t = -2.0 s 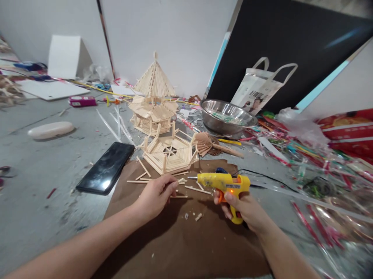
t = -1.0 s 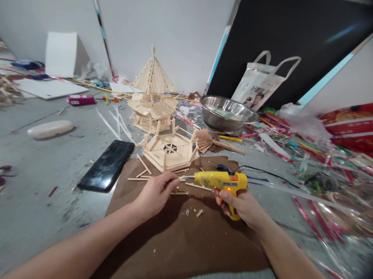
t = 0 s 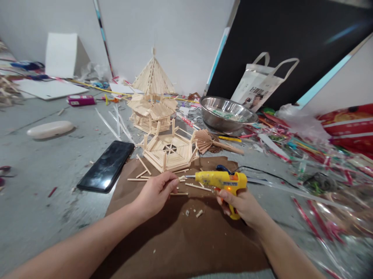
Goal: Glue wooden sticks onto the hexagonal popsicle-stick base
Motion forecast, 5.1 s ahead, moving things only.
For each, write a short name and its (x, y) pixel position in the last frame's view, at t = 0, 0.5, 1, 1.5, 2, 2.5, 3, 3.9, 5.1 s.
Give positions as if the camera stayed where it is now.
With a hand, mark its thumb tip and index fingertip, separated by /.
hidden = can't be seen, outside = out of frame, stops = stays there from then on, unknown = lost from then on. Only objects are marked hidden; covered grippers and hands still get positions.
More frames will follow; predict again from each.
yellow hot glue gun: (224, 184) (224, 183) (224, 183) (225, 181) (223, 183) (222, 182) (225, 180) (231, 175) (206, 174)
short wooden stick: (180, 178) (181, 179) (180, 177) (179, 175) (179, 175) (174, 173) (164, 169) stops
left hand: (178, 181)/(177, 189) (179, 182)/(178, 189) (178, 180)/(177, 188) (177, 178)/(176, 187) (178, 178)/(176, 188) (173, 176)/(170, 185) (163, 171)/(158, 178) (163, 170)/(156, 177) (162, 170)/(157, 175)
right hand: (218, 190)/(220, 197) (219, 191)/(222, 201) (218, 191)/(223, 202) (220, 190)/(216, 192) (217, 192)/(216, 198) (216, 191)/(217, 198) (217, 187)/(217, 192) (224, 181)/(222, 192) (199, 181)/(201, 188)

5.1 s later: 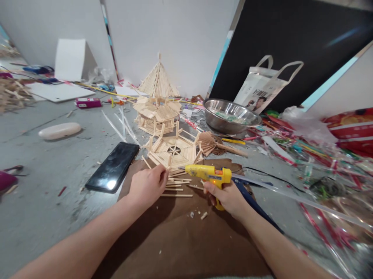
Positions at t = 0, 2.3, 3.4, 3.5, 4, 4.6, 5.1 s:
yellow hot glue gun: (211, 176) (211, 177) (227, 167) (228, 166) (227, 146) (213, 146) (221, 152)
short wooden stick: (169, 169) (173, 171) (172, 168) (171, 167) (175, 170) (175, 169) (179, 172)
left hand: (167, 171)/(162, 177) (171, 175)/(167, 178) (170, 172)/(168, 177) (172, 170)/(168, 177) (174, 171)/(173, 179) (176, 172)/(175, 177) (181, 176)/(182, 180)
right hand: (204, 183)/(206, 190) (203, 184)/(199, 180) unknown

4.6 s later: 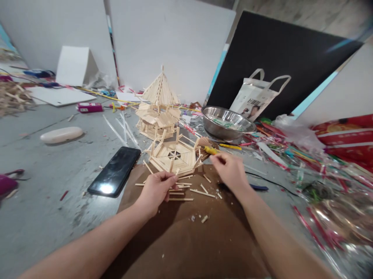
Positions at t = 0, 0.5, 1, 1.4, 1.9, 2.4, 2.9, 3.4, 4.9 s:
yellow hot glue gun: (212, 151) (220, 157) stops
short wooden stick: (177, 173) (181, 176) (172, 166) stops
short wooden stick: hidden (184, 176) (197, 172) (198, 169) stops
left hand: (178, 175)/(177, 181) (183, 180)/(183, 184) (171, 174)/(170, 175) (167, 174)/(169, 166) (171, 173)/(173, 169) stops
right hand: (211, 157)/(211, 160) (182, 177)/(179, 179) (197, 174)/(197, 177) (199, 171)/(198, 173) (202, 172)/(201, 174) (202, 170)/(202, 173) (202, 169)/(201, 172) stops

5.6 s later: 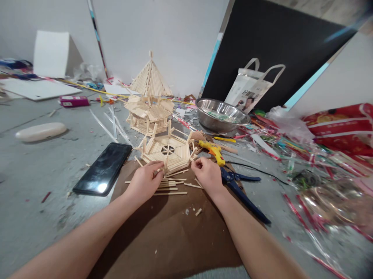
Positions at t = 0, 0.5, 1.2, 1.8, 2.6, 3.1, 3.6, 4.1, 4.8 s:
short wooden stick: (165, 162) (165, 162) (165, 162) (164, 162) (164, 162) (162, 170) (162, 170) hidden hidden
left hand: (162, 170)/(166, 165) (162, 170)/(166, 165) (163, 170)/(166, 165) (162, 170)/(166, 165) (162, 170)/(165, 164) (157, 168)/(159, 167) (158, 169)/(161, 166) (169, 181)/(174, 178) (181, 189)/(183, 191)
right hand: (194, 162)/(195, 166) (194, 162)/(195, 166) (194, 162)/(195, 166) (193, 163)/(196, 167) (205, 157)/(206, 162) (204, 183)/(201, 185) (202, 196)/(200, 196) (196, 191)/(189, 187) (186, 191)/(184, 187)

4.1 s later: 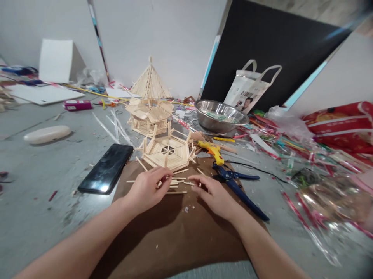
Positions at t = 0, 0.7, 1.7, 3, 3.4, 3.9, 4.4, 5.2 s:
yellow hot glue gun: (212, 150) (212, 150) (212, 150) (225, 151) (212, 167) (197, 176) (209, 169) (216, 169)
short wooden stick: hidden (181, 184) (184, 183) (180, 184) (183, 183) (182, 179) (178, 179) (174, 171)
left hand: (169, 179)/(174, 176) (181, 187)/(183, 189) (179, 186)/(178, 191) (180, 187)/(178, 189) (179, 186)/(178, 190) (184, 183)/(181, 188) (179, 179)/(176, 183) (174, 173)/(171, 177)
right hand: (195, 188)/(188, 185) (185, 188)/(184, 185) (193, 183)/(190, 182) (216, 165)/(218, 162) (194, 182)/(198, 179) (183, 189)/(183, 184) (195, 178)/(194, 175) (214, 171)/(208, 175)

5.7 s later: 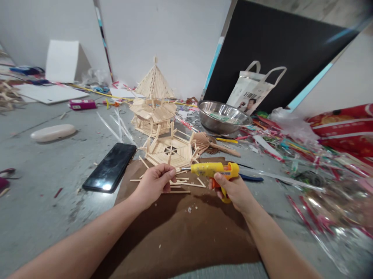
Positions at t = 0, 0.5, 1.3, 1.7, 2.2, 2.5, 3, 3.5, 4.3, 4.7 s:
yellow hot glue gun: (217, 172) (217, 172) (217, 172) (216, 172) (217, 171) (217, 171) (237, 151) (228, 150) (213, 148) (213, 148)
left hand: (176, 171)/(175, 176) (176, 171)/(176, 176) (175, 170)/(175, 176) (175, 170)/(175, 176) (177, 172)/(176, 178) (178, 173)/(177, 178) (179, 173)/(176, 178) (179, 174)/(175, 179) (178, 172)/(177, 176) (183, 177)/(182, 177)
right hand: (214, 174)/(213, 183) (213, 173)/(213, 183) (213, 174)/(213, 184) (212, 174)/(213, 184) (213, 173)/(214, 184) (212, 172)/(213, 182) (237, 149)/(230, 154) unknown

